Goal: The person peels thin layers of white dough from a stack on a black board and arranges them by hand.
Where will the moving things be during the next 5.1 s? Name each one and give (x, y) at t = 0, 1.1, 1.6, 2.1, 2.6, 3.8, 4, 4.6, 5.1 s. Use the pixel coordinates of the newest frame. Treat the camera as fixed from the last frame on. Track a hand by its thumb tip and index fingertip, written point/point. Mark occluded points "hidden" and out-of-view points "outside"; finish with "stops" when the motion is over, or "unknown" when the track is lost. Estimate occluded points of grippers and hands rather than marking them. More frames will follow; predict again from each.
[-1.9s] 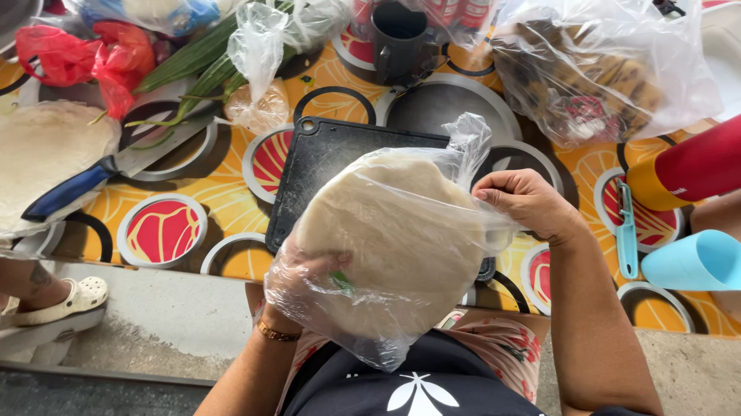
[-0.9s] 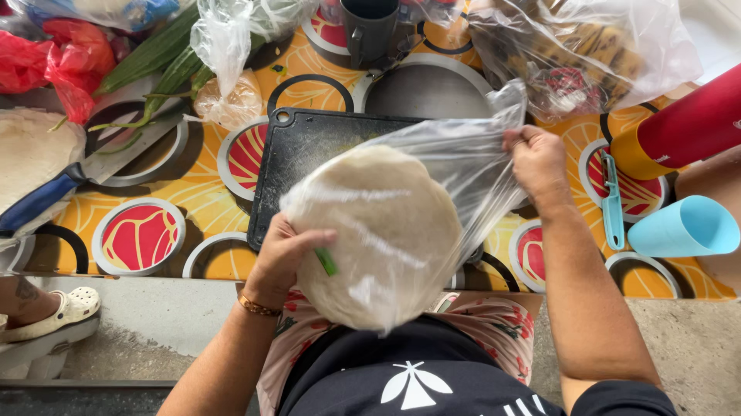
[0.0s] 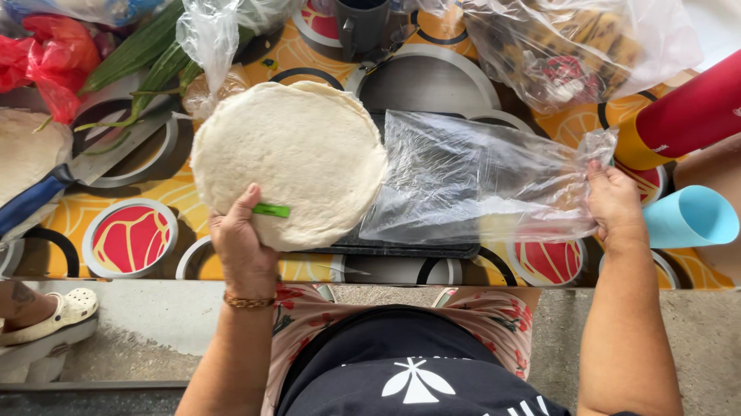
stack of round white dough wrappers: (287, 164) (241, 188) stops
clear plastic bag: (486, 179) (465, 193) (482, 161) (511, 143) (500, 154) (545, 209) (541, 211) (534, 193) (558, 173)
black cutting board: (370, 183) (370, 183) (370, 183) (370, 183) (371, 181) (408, 145) (410, 141) (399, 137) (380, 151)
small green label: (271, 210) (225, 227) (218, 230) stops
left hand: (251, 188)/(232, 171) (208, 207)/(189, 188) (381, 269)/(376, 222) (481, 251)/(465, 231) (496, 259)/(473, 237) (517, 203)/(498, 187) (516, 201)/(499, 187) (513, 197)/(491, 183) (503, 214)/(488, 203)
right hand: (591, 159)/(580, 170) (448, 260)/(481, 200) (519, 212)/(503, 182) (567, 191)/(563, 170) (525, 204)/(528, 183) (533, 236)/(528, 205) (487, 234)/(513, 175) (584, 126)/(598, 126) (468, 245)/(476, 202)

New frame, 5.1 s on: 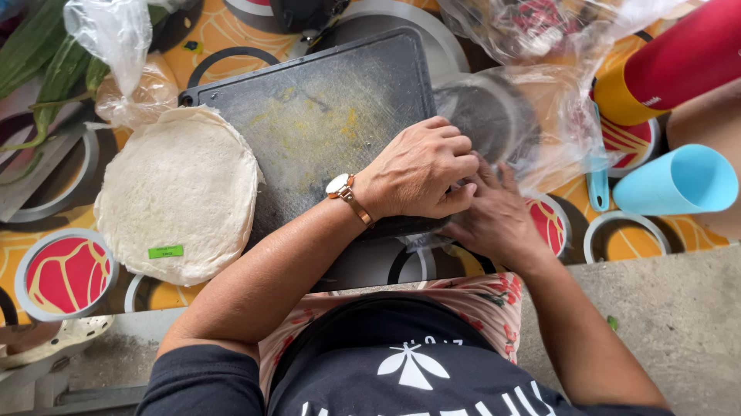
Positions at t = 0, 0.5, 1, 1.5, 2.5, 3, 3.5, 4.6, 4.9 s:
stack of round white dough wrappers: (177, 194) (177, 194) (177, 194) (225, 179) (342, 176) stops
clear plastic bag: (521, 139) (489, 144) (471, 163) stops
black cutting board: (322, 144) (304, 175) (315, 164) stops
small green label: (166, 251) (166, 251) (166, 251) (216, 237) (316, 232) (317, 234) (312, 231) (232, 198) (198, 176)
left hand: (468, 191)/(451, 182) (424, 227)/(414, 210) (132, 221)/(65, 207) (142, 200)/(94, 173) (296, 246)/(291, 237) (300, 244)/(291, 237) (287, 239)/(282, 226) (208, 194)/(210, 191) (102, 152)/(101, 146)
right hand: (442, 224)/(444, 178) (434, 243)/(446, 173) (318, 198)/(317, 167) (309, 158)/(312, 136) (327, 249)/(325, 231) (322, 248)/(326, 234) (316, 243)/(331, 238) (348, 228)/(346, 220) (411, 196)/(426, 158)

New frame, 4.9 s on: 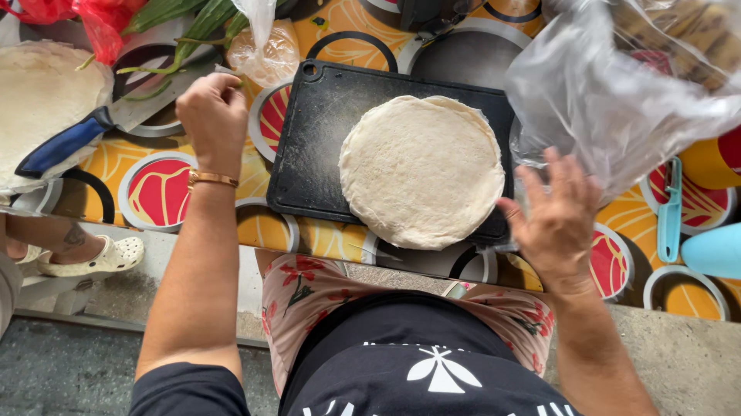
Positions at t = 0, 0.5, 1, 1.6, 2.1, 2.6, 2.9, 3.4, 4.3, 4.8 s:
clear plastic bag: (608, 110) (610, 148) (715, 158) (642, 147) (621, 181) (591, 182) stops
small green label: (295, 132) (255, 89) stops
light blue peeler: (669, 211) (669, 211) outside outside (739, 187) (681, 179) (662, 185) stops
left hand: (235, 86)/(236, 80) (430, 167)/(428, 128) (596, 250)/(623, 213) (667, 196)/(663, 192) (697, 278)/(712, 261) (562, 328)/(585, 312) (379, 189)/(355, 136) (386, 242)/(385, 184) (414, 256)/(418, 228) (416, 263)/(411, 217)
right hand: (496, 202)/(524, 170) (563, 143)/(595, 109) (689, 235)/(721, 213) outside (732, 221)/outside (683, 208)/(708, 188) (525, 210)/(549, 178) (440, 254)/(439, 235) (439, 255)/(432, 238) (439, 259)/(434, 243)

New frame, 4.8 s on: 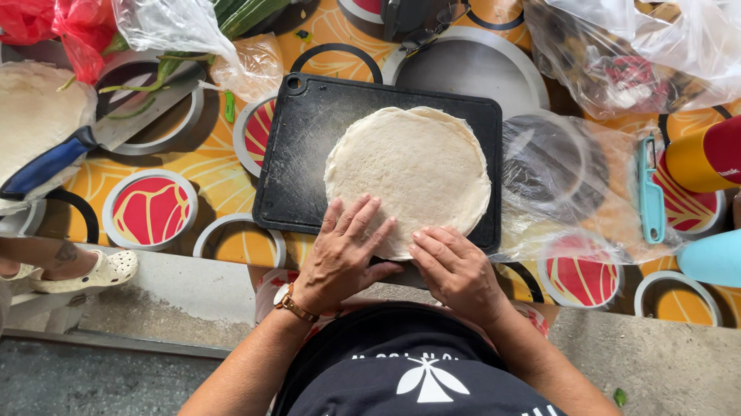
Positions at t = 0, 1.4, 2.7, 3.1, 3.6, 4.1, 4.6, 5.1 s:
left hand: (397, 266)/(391, 219) (308, 187)/(305, 163) (284, 192)/(308, 174) (290, 185)/(289, 158) (262, 179)/(257, 153) (262, 182)/(251, 157) (270, 182)/(266, 163) (277, 192)/(266, 176)
right hand: (418, 261)/(413, 245) (396, 245)/(386, 227) (432, 215)/(423, 204) (432, 200)/(429, 190) (426, 202)/(425, 196) (425, 210)/(425, 202) (397, 243)/(397, 228) (378, 237)/(376, 223)

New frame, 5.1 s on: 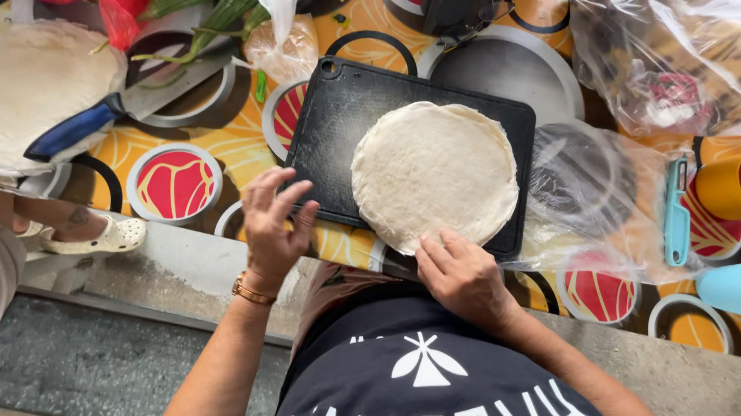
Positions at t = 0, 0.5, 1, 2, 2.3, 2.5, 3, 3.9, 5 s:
stack of round white dough wrappers: hidden hidden hidden (416, 175) (420, 172) (415, 172) (415, 179) (407, 156) (415, 115)
left hand: (318, 199)/(308, 182) (397, 252)/(401, 234) (390, 250)/(398, 238) (400, 249)/(352, 175) (393, 241)/(339, 189) (386, 273)/(380, 259) (399, 284)/(388, 242) (406, 273)/(389, 237) (424, 252)/(432, 211)
right hand: (420, 258)/(420, 243) (415, 252)/(409, 238) (407, 261)/(413, 231) (418, 232)/(415, 222) (418, 227)/(422, 222) (408, 243)/(405, 230) (409, 241)/(396, 225) (428, 187)/(424, 174) (460, 111)/(464, 97)

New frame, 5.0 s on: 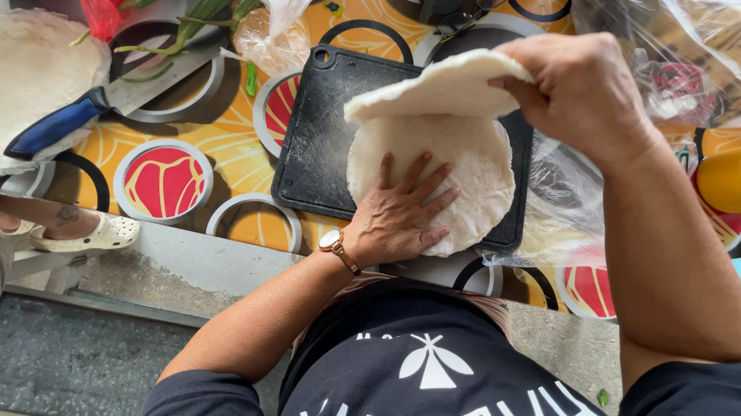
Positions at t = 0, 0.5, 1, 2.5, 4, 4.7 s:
stack of round white dough wrappers: (440, 88) (480, 27) hidden (236, 139) stops
left hand: (446, 234)/(452, 192) (445, 232)/(455, 188) (448, 227)/(440, 155) (362, 186)/(351, 146) (365, 164)/(369, 121) (410, 187)/(404, 167)
right hand: (492, 79)/(496, 65) (602, 8)/(598, 13) unknown

